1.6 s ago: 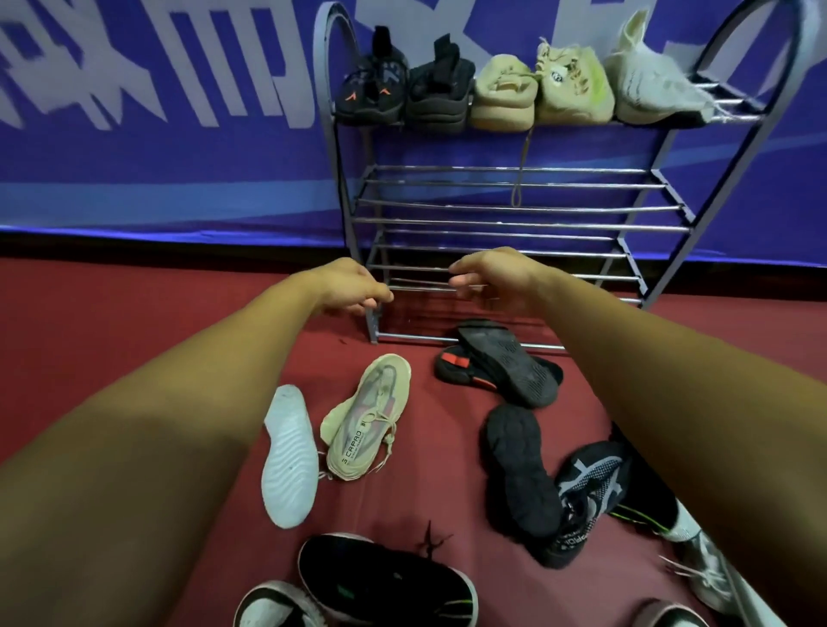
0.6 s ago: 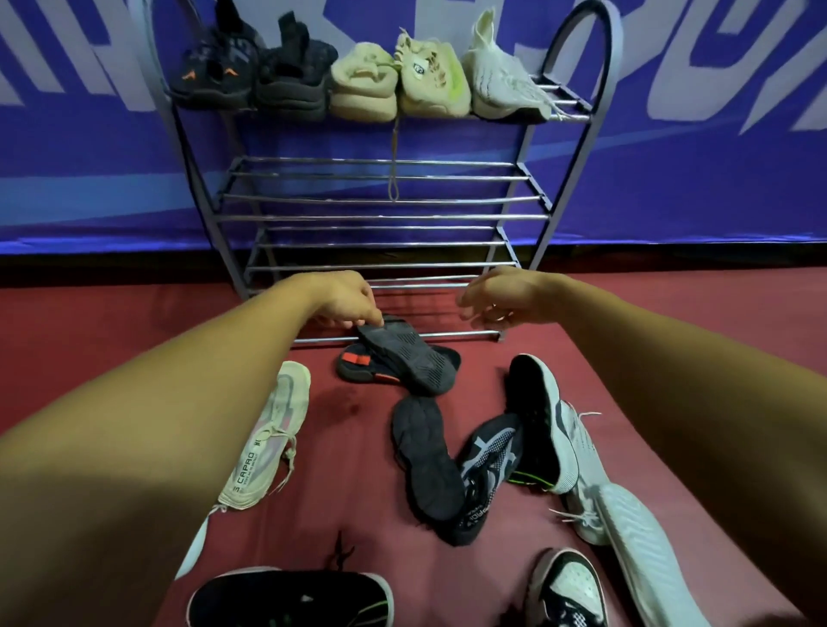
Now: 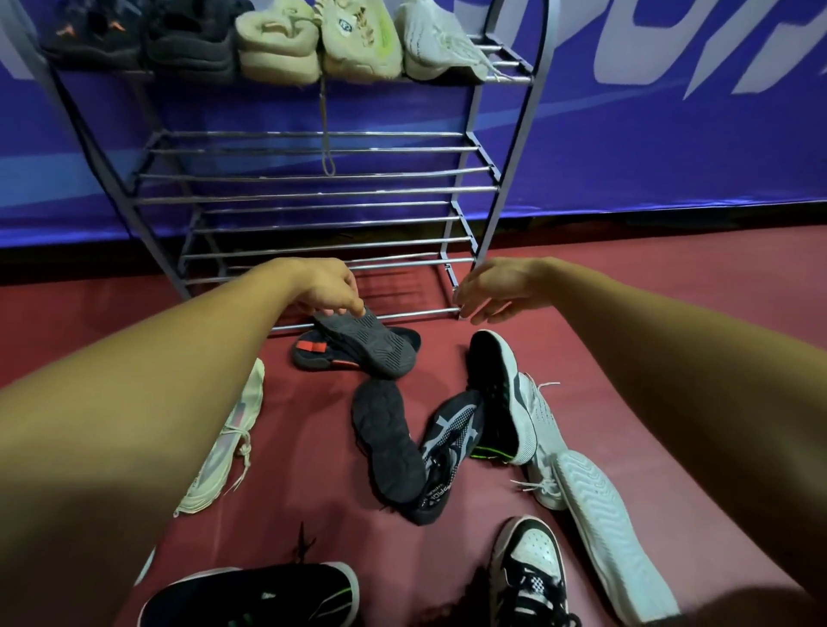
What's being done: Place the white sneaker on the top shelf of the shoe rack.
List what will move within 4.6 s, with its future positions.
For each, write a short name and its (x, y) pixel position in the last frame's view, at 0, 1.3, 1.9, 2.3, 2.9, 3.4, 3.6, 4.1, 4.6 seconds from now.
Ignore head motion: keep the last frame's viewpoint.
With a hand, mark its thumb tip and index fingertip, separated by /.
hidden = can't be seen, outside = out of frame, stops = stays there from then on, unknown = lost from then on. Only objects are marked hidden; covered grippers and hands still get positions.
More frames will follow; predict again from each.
white knit sneaker with green heel tab: (543, 440) (543, 440) (540, 430) (540, 406) (435, 349) (389, 249) (397, 218) (410, 138) (434, 61)
left hand: (364, 312)/(357, 309) (527, 361)/(524, 354) (502, 362)/(513, 368) (524, 344)/(525, 347) (428, 275)/(428, 266) (394, 241)/(387, 234) (393, 263)/(391, 244) (399, 176)/(397, 160) (419, 74)/(420, 104)
right hand: (461, 301)/(456, 306) (543, 390)/(549, 392) (530, 399)/(536, 392) (556, 380)/(561, 374) (453, 300)/(461, 302) (426, 181)/(429, 185) (434, 143)/(435, 152) (436, 134)/(434, 163) (454, 181)/(453, 186)

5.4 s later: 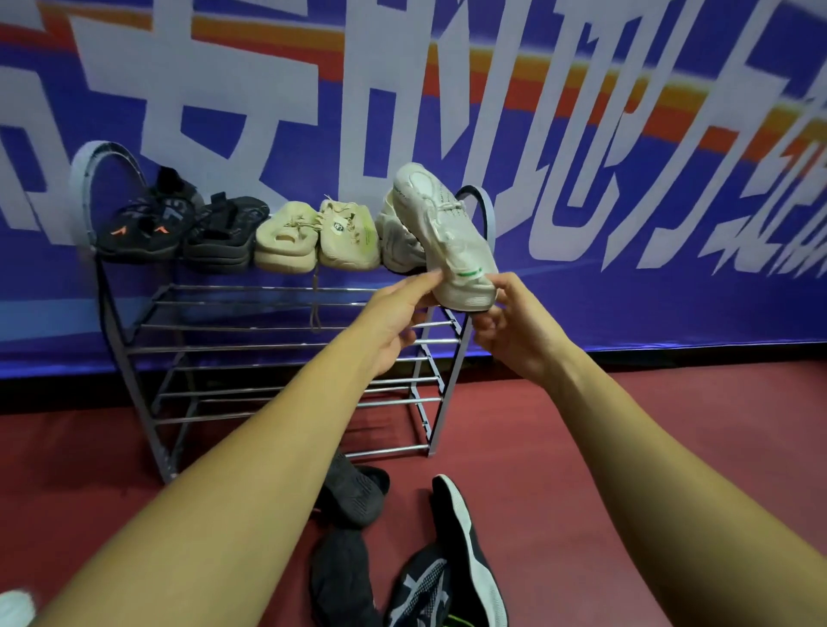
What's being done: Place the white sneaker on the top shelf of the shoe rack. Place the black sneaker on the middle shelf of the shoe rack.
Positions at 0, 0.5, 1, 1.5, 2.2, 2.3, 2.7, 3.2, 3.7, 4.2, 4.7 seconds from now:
white knit sneaker with green heel tab: (446, 239) (461, 236) (459, 239) (462, 232) (465, 255) (465, 255) (465, 255) hidden hidden hidden hidden
black sneaker with red heel tab: (349, 491) (349, 491) (349, 491) (349, 491) (349, 491) (349, 491) (349, 491) (319, 472) (321, 485) (266, 494) (229, 441)
left hand: (441, 272)/(441, 286) (419, 256)/(414, 271) (419, 260)/(412, 263) (423, 265)/(416, 264) (386, 309)/(388, 321) (363, 328)/(365, 342) (296, 418)/(289, 427) (283, 480)/(277, 488) (310, 515)/(300, 522) (250, 519)/(245, 542) (215, 476)/(216, 472)
right hand: (478, 281)/(472, 289) (482, 263)/(474, 271) (486, 257)/(477, 274) (488, 250)/(476, 263) (420, 326)/(426, 340) (401, 349)/(406, 360) (321, 415)/(332, 420) (331, 522)/(355, 475) (325, 495)/(342, 496) (293, 499)/(300, 519) (263, 464)/(253, 469)

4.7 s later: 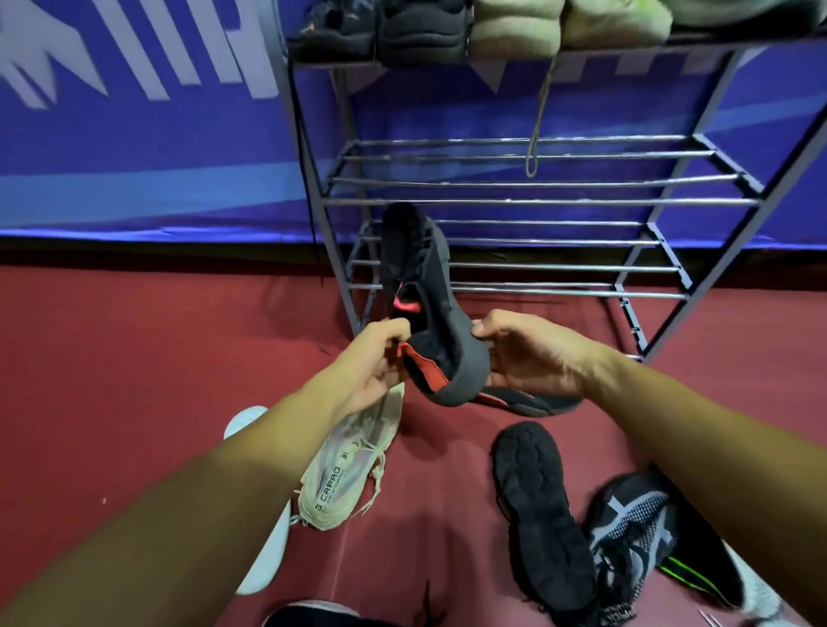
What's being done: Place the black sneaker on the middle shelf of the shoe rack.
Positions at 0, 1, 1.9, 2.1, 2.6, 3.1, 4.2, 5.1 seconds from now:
black sneaker with red heel tab: (429, 304) (390, 193) (362, 164) (363, 167) stops
black sneaker with red heel tab: (523, 398) (523, 398) (523, 398) (523, 398) (523, 398) (502, 376) (489, 385) (460, 357)
left hand: (414, 341)/(413, 337) (370, 207)/(386, 218) (348, 175)/(352, 193) (342, 190)/(361, 212) (439, 357)/(429, 366) (469, 384)/(454, 389) (453, 345)/(425, 366) (427, 284)/(430, 303)
right hand: (469, 336)/(456, 340) (400, 234)/(398, 244) (380, 184)/(380, 207) (398, 216)/(393, 232) (508, 373)/(516, 385) (504, 394)/(521, 400) (478, 382)/(494, 383) (474, 336)/(489, 361)

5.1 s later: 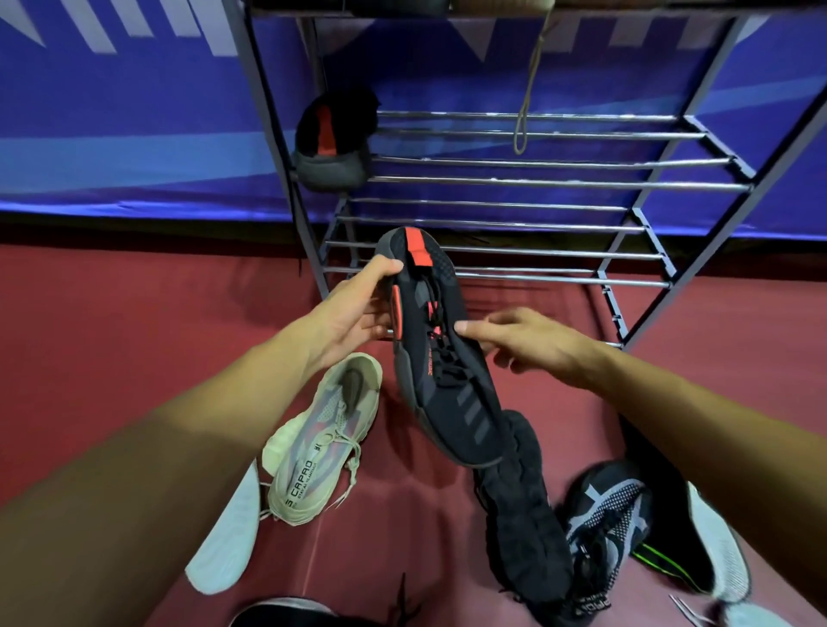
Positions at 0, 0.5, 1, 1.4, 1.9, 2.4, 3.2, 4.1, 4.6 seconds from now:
black sneaker with red heel tab: (439, 346) (424, 245) (410, 178) (417, 156) (410, 136) (413, 135) (408, 143) stops
black sneaker with grey mesh pattern: (521, 515) (521, 515) (521, 515) (521, 515) (521, 515) (521, 515) (521, 515) (530, 500) (523, 451)
left hand: (405, 269)/(408, 289) (416, 279)/(435, 278) (410, 217)/(412, 207) (413, 187)/(419, 198) (402, 165)/(392, 173) (397, 163)/(399, 175) (494, 368)/(483, 385) (508, 451)/(489, 453) (529, 434)/(502, 426)
right hand: (454, 325)/(470, 351) (437, 267)/(420, 266) (440, 212)/(431, 218) (439, 194)/(448, 195) (430, 154)/(432, 171) (433, 160)/(432, 191) (521, 372)/(525, 378) (513, 467)/(531, 478) (480, 400)/(511, 407)

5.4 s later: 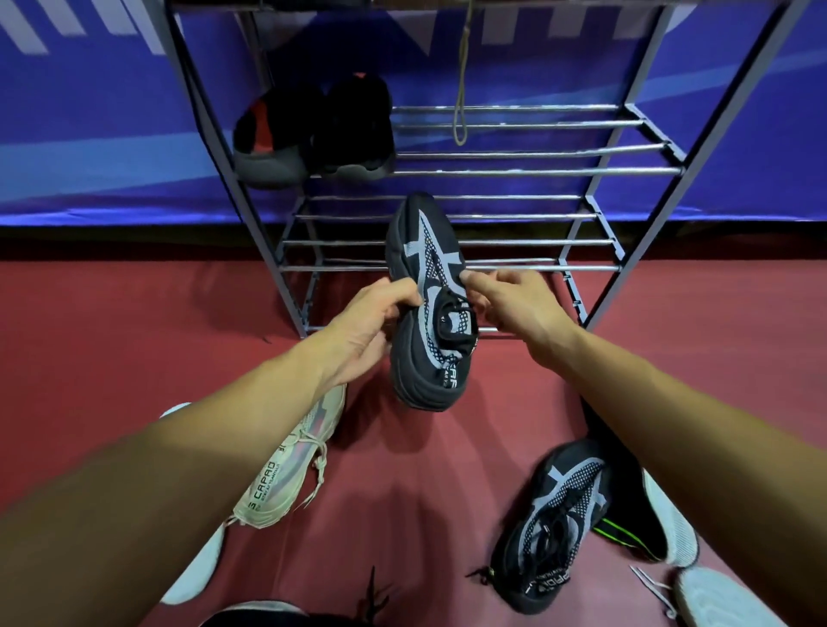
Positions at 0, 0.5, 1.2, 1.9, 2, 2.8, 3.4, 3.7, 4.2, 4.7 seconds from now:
black sneaker with grey mesh pattern: (430, 301) (435, 258) (437, 201) (440, 166) (437, 160) (425, 137) stops
left hand: (421, 305)/(422, 303) (428, 262)/(423, 273) (414, 229)/(427, 226) (430, 169)/(444, 181) (432, 175)/(445, 190) (425, 138)/(428, 156) (424, 140)/(423, 156) (426, 144)/(426, 167) (442, 216)/(445, 236) (491, 332)/(485, 341)
right hand: (463, 269)/(486, 292) (463, 241)/(458, 265) (472, 179)/(463, 205) (459, 186)/(451, 197) (458, 176)/(447, 189) (448, 136)/(441, 169) (445, 138)/(443, 164) (447, 144)/(438, 177) (474, 215)/(471, 232) (518, 328)/(520, 334)

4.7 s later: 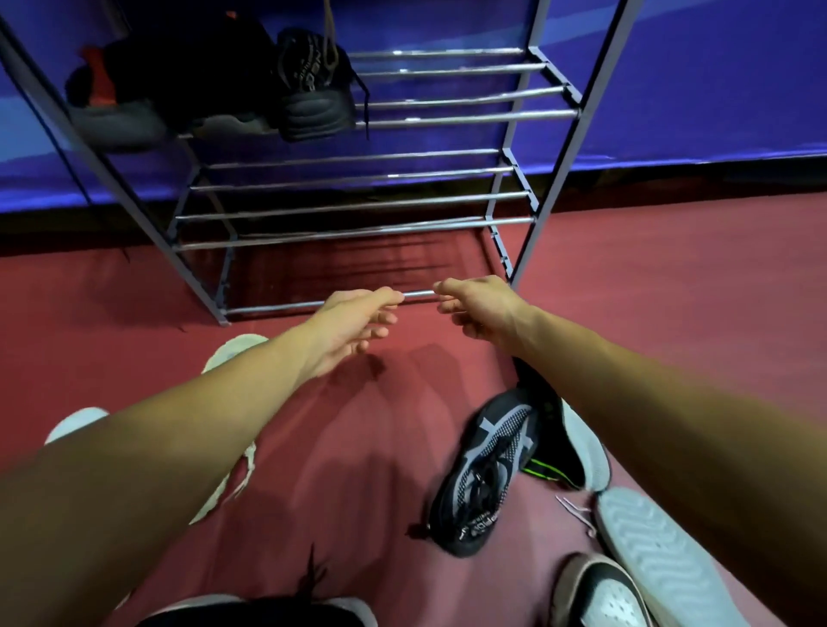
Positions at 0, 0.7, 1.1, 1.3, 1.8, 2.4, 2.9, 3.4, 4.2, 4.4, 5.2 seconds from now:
black sneaker with grey mesh pattern: (485, 471) (485, 471) (487, 472) (486, 471) (452, 449) (395, 314) (398, 194) (412, 106) (425, 85) (417, 72) (396, 38)
left hand: (404, 295)/(400, 304) (458, 400)/(445, 413) (471, 460)/(463, 460) (467, 483)/(459, 471) (427, 466)/(428, 449) (365, 347)/(366, 333) (335, 195)/(359, 208) (426, 147)/(425, 156) (438, 102)/(424, 116) (452, 147)/(442, 161) (413, 112)/(405, 129)
right hand: (433, 288)/(437, 294) (485, 402)/(492, 413) (504, 448)/(516, 454) (500, 475)/(516, 479) (482, 448)/(480, 441) (421, 265)/(435, 291) (489, 155)/(502, 180) (498, 160)/(490, 171) (500, 178)/(492, 172) (471, 162)/(463, 160) (424, 113)/(423, 122)

